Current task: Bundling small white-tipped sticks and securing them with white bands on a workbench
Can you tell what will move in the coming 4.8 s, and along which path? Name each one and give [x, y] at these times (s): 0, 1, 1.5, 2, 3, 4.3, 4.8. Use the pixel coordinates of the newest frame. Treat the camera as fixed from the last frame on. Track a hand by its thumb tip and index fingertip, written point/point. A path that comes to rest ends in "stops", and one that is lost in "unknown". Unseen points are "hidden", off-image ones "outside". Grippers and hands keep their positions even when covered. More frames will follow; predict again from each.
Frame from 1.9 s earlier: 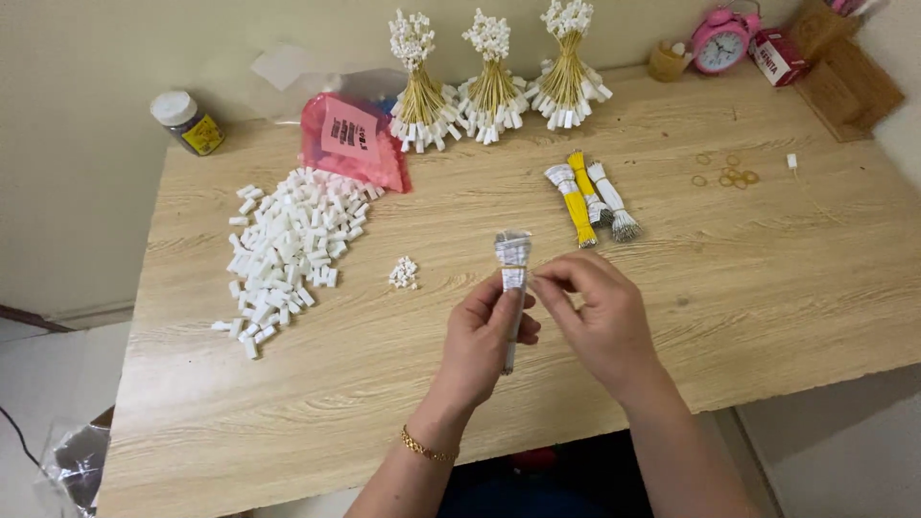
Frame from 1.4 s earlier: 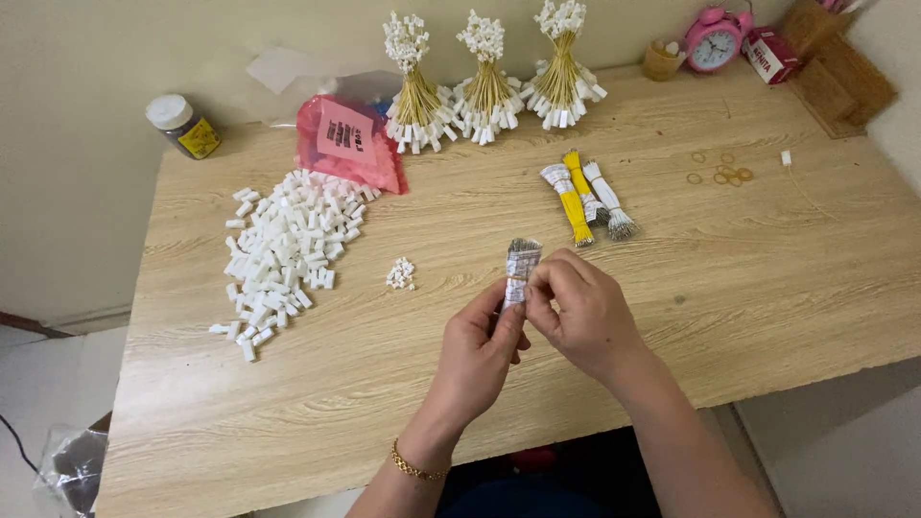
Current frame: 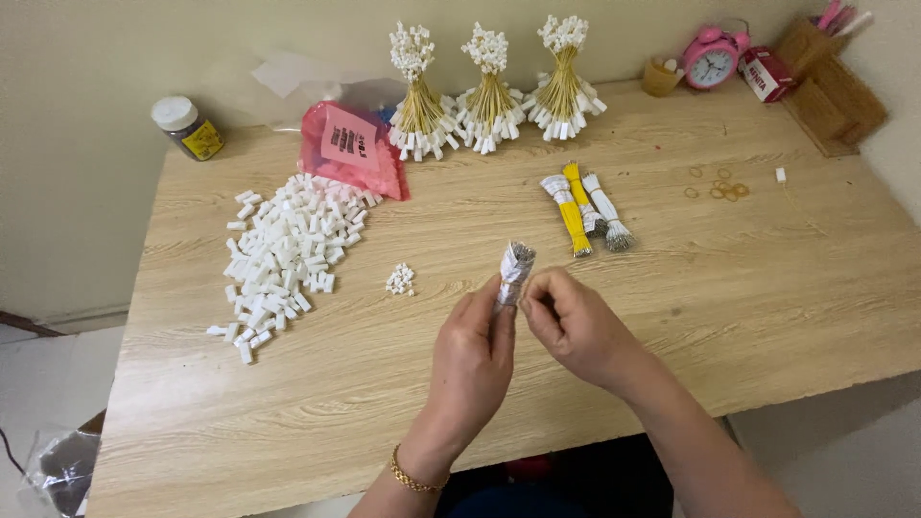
bundle of white wires: [508, 295] [484, 302] [479, 269] [456, 289] [485, 284] [498, 311] [491, 298]
printed white paper wrapper: [512, 275] [483, 260] [487, 248] [448, 248] [448, 284] hidden hidden
tan rubber band: [517, 299] [497, 275] [494, 275] [536, 265] [672, 204] stops
tan rubber band: hidden hidden hidden hidden [541, 277] [501, 289] [493, 293]
left hand: [509, 305]/[509, 278] [480, 290]/[490, 268] [473, 288]/[471, 255] [453, 283]/[462, 265] [488, 291]/[480, 276] [501, 314]/[514, 289] [491, 308]/[488, 279]
right hand: [529, 301]/[537, 302] [507, 286]/[509, 273] [525, 278]/[521, 292] [542, 264]/[541, 267] [654, 236]/[640, 233] [515, 294]/[522, 299] [516, 314]/[521, 308]

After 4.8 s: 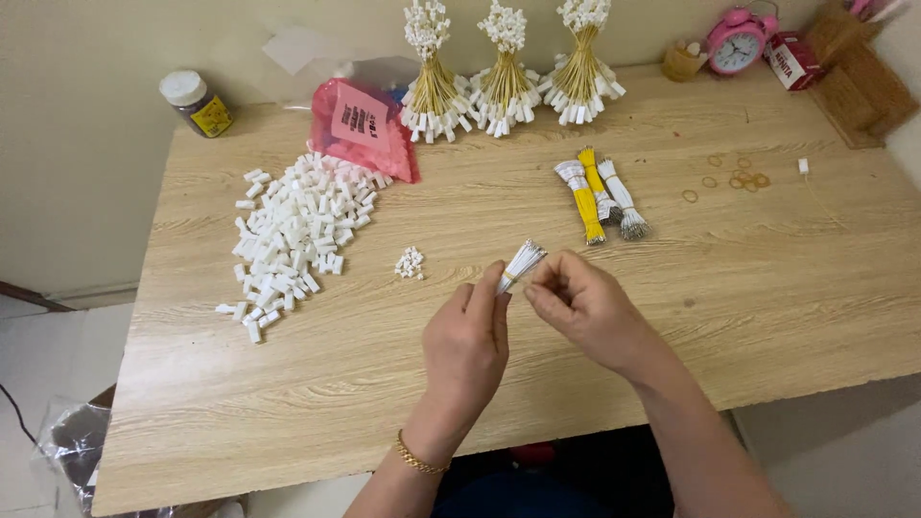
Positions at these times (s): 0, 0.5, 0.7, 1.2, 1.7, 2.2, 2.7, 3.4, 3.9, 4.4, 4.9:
bundle of white wires: [504, 285] [502, 287] [506, 292] [504, 268] [496, 292] [500, 281] [478, 318] [485, 266] [519, 298] [531, 315] [517, 310]
printed white paper wrapper: hidden hidden [502, 354] [498, 357] [494, 359] [490, 360] [488, 361] [512, 294] [519, 255] [537, 268] [538, 283]
tan rubber band: [511, 278] [522, 277] [513, 265] [516, 260] [509, 267] [551, 256] [669, 207] [691, 195] [707, 187] stops
left hand: [503, 295]/[501, 265] [500, 298]/[514, 269] [498, 282]/[511, 255] [503, 280]/[506, 244] [491, 288]/[503, 256] [493, 299]/[497, 268] [479, 310]/[491, 290] [491, 267]/[488, 249] [546, 307]/[536, 308] [475, 312]/[477, 281] [521, 341]/[495, 301]
right hand: [528, 301]/[534, 296] [565, 247]/[561, 254] [523, 276]/[528, 256] [546, 270]/[538, 273] [526, 268]/[523, 258] [575, 242]/[575, 246] [662, 208]/[660, 209] [674, 195]/[673, 193] [543, 250]/[519, 270] [529, 276]/[520, 267] [525, 284]/[526, 269]

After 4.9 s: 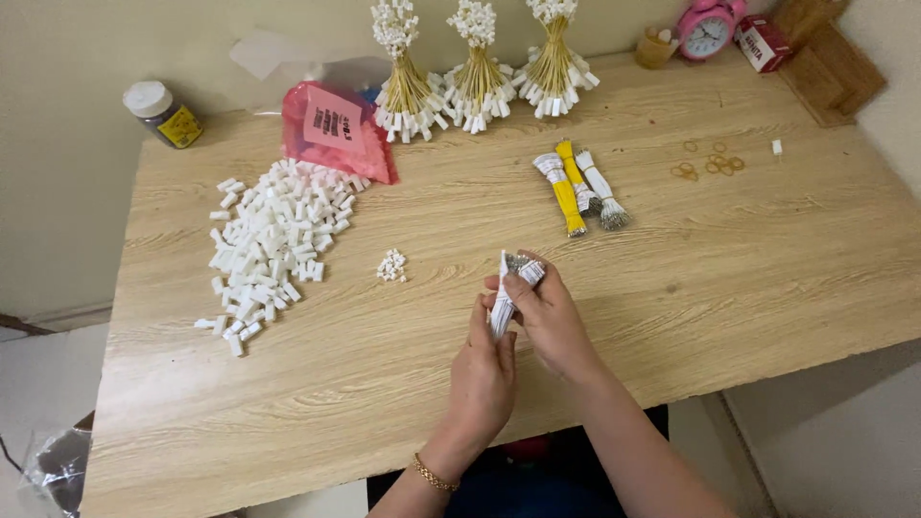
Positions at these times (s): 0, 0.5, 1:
bundle of white wires: [504, 305] [520, 305] [480, 302]
printed white paper wrapper: [524, 276] [537, 279] [681, 319]
left hand: [509, 336]/[482, 297] [521, 337]/[498, 291] [490, 319]/[486, 278]
right hand: [510, 278]/[511, 263] [526, 298]/[552, 256] [680, 327]/[676, 293]

